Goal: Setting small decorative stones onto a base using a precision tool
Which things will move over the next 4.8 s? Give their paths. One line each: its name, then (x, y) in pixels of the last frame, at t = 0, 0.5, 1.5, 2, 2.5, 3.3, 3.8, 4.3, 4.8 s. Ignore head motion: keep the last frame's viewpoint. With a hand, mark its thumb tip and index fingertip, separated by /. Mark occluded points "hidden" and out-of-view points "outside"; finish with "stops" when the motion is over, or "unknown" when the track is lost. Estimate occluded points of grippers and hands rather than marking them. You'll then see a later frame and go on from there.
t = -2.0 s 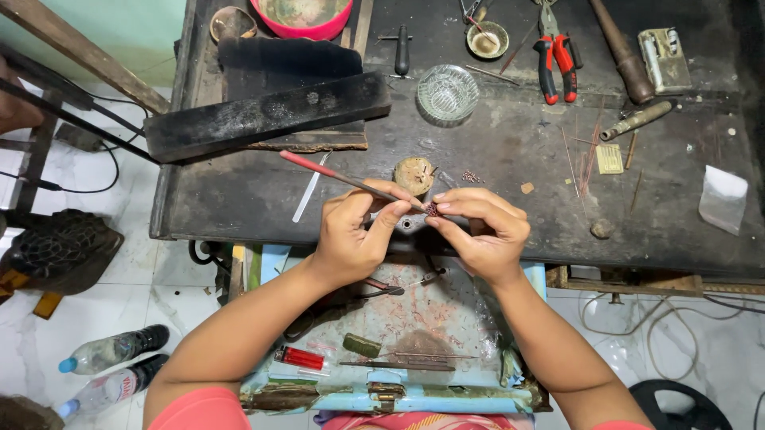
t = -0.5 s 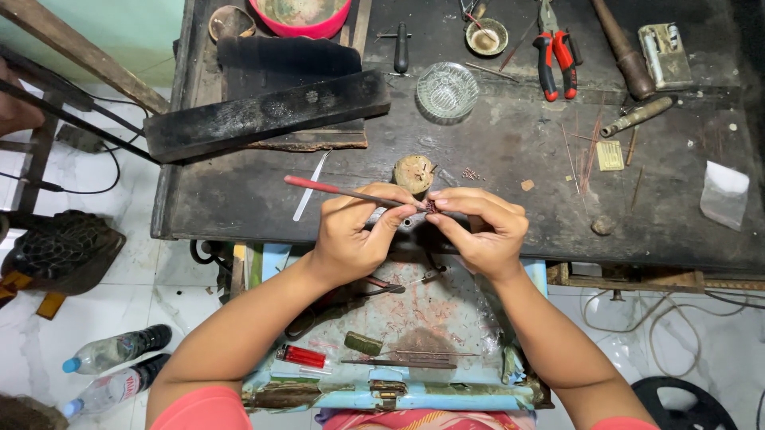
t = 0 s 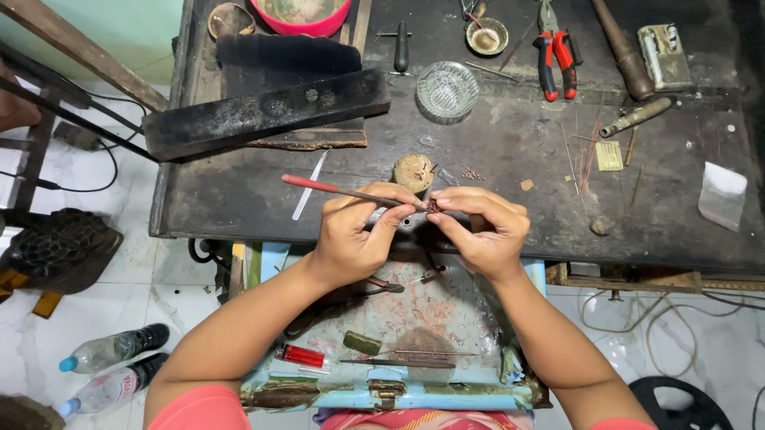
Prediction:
red-handled needle file: (353, 193) (345, 190) (358, 205) (359, 202) (343, 192) (350, 196) (359, 211) (360, 216) (348, 213)

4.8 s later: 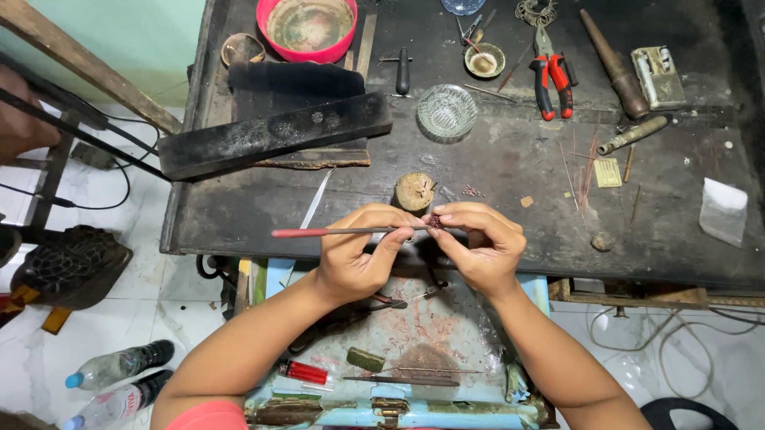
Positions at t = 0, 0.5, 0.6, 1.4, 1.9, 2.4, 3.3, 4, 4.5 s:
red-handled needle file: (350, 231) (353, 232) (356, 231) (361, 240) (352, 227) (360, 238) (370, 258) (356, 243) (364, 245)
left hand: (413, 226)/(410, 228) (414, 225)/(413, 226) (416, 225)/(414, 226) (420, 228)/(416, 231) (415, 224)/(412, 226) (419, 226)/(416, 230) (423, 238)/(420, 238) stops

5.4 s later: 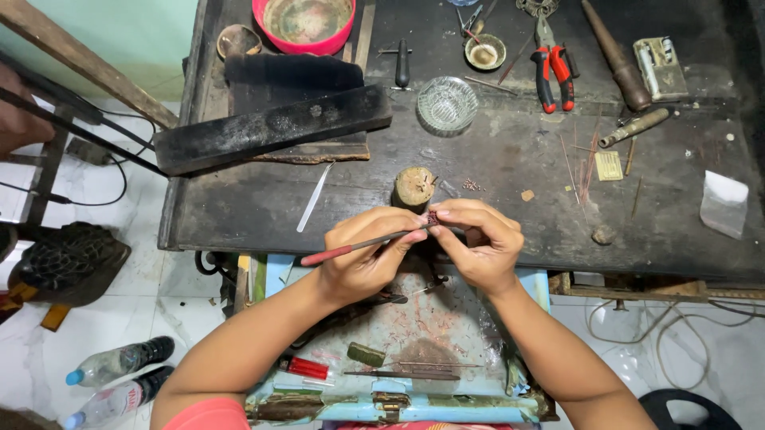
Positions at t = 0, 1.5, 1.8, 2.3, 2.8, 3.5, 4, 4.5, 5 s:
red-handled needle file: (365, 244) (355, 234) (354, 229) (356, 242) (354, 239) (354, 242) (347, 237) (349, 241) (360, 256)
right hand: (432, 223)/(441, 215) (430, 223)/(440, 219) (428, 226)/(438, 223) (429, 230)/(437, 229) stops

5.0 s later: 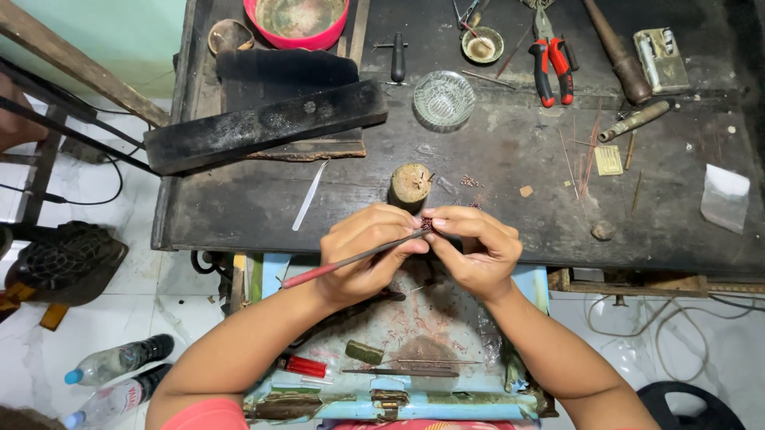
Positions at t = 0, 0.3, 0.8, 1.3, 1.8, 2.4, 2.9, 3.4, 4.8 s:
red-handled needle file: (355, 257) (359, 256) (362, 255) (344, 241) (352, 254) (357, 263) (360, 265) (343, 247) (344, 246)

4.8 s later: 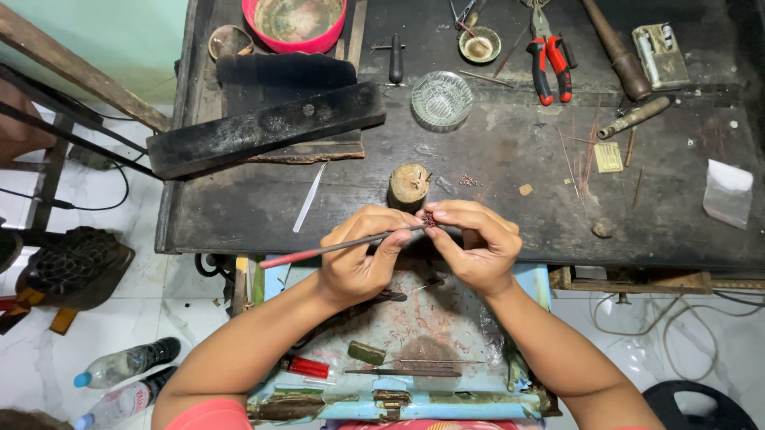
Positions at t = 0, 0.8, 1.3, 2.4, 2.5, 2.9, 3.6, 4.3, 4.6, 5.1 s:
red-handled needle file: (342, 245) (348, 244) (356, 259) (336, 280) (341, 285) (346, 268) (330, 247) (349, 252) (350, 251) (354, 268)
small beaded copper ornament: (429, 219) (426, 222) (427, 222) (435, 220) (437, 220) (434, 219) (432, 218) (433, 208) (433, 208) (449, 205)
left hand: (410, 227)/(406, 229) (422, 228)/(408, 234) (420, 239)/(414, 241) (404, 247)/(403, 242) (409, 249)/(408, 245) (411, 236)/(408, 237) (390, 218)/(396, 218) (408, 223)/(411, 221) (408, 223)/(411, 220) (407, 224)/(403, 216)
right hand: (426, 224)/(436, 217) (425, 228)/(433, 223) (427, 229)/(434, 222) (431, 229)/(448, 221) (431, 230)/(448, 221) (428, 228)/(446, 217) (427, 221)/(447, 217) (431, 218)/(452, 204) (433, 218)/(458, 202) (448, 212)/(464, 201)

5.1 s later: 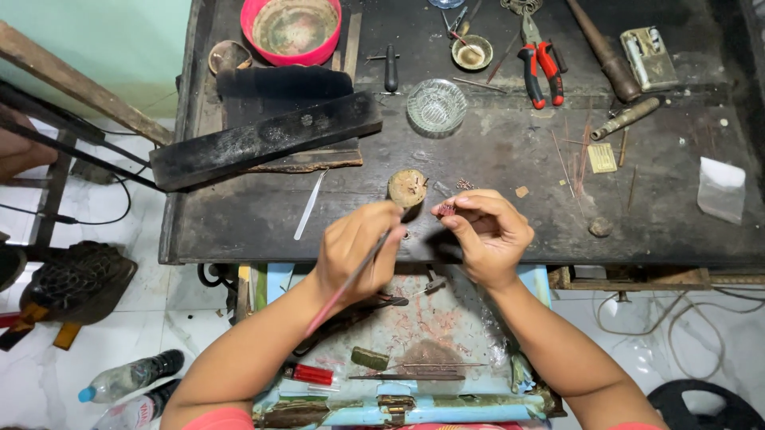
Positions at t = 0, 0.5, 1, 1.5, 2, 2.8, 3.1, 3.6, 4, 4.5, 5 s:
red-handled needle file: (354, 274) (363, 224) (354, 219) (344, 209) (330, 214) (325, 220) stops
small beaded copper ornament: (446, 210) (449, 205) (524, 161) (462, 208) (483, 186) (484, 175) stops
left hand: (405, 229)/(401, 221) (402, 208)/(397, 210) (399, 206)/(395, 208) (395, 202)/(395, 207) (388, 202)/(391, 204) stops
right hand: (445, 217)/(460, 206) (447, 213)/(466, 197) (518, 169)/(541, 160) (461, 219)/(484, 200) (482, 192)/(501, 189) (487, 186)/(489, 152) (494, 186)/(493, 151) (472, 223)/(463, 189) (473, 220)/(467, 187) (491, 229)/(488, 184) (461, 217)/(446, 184)

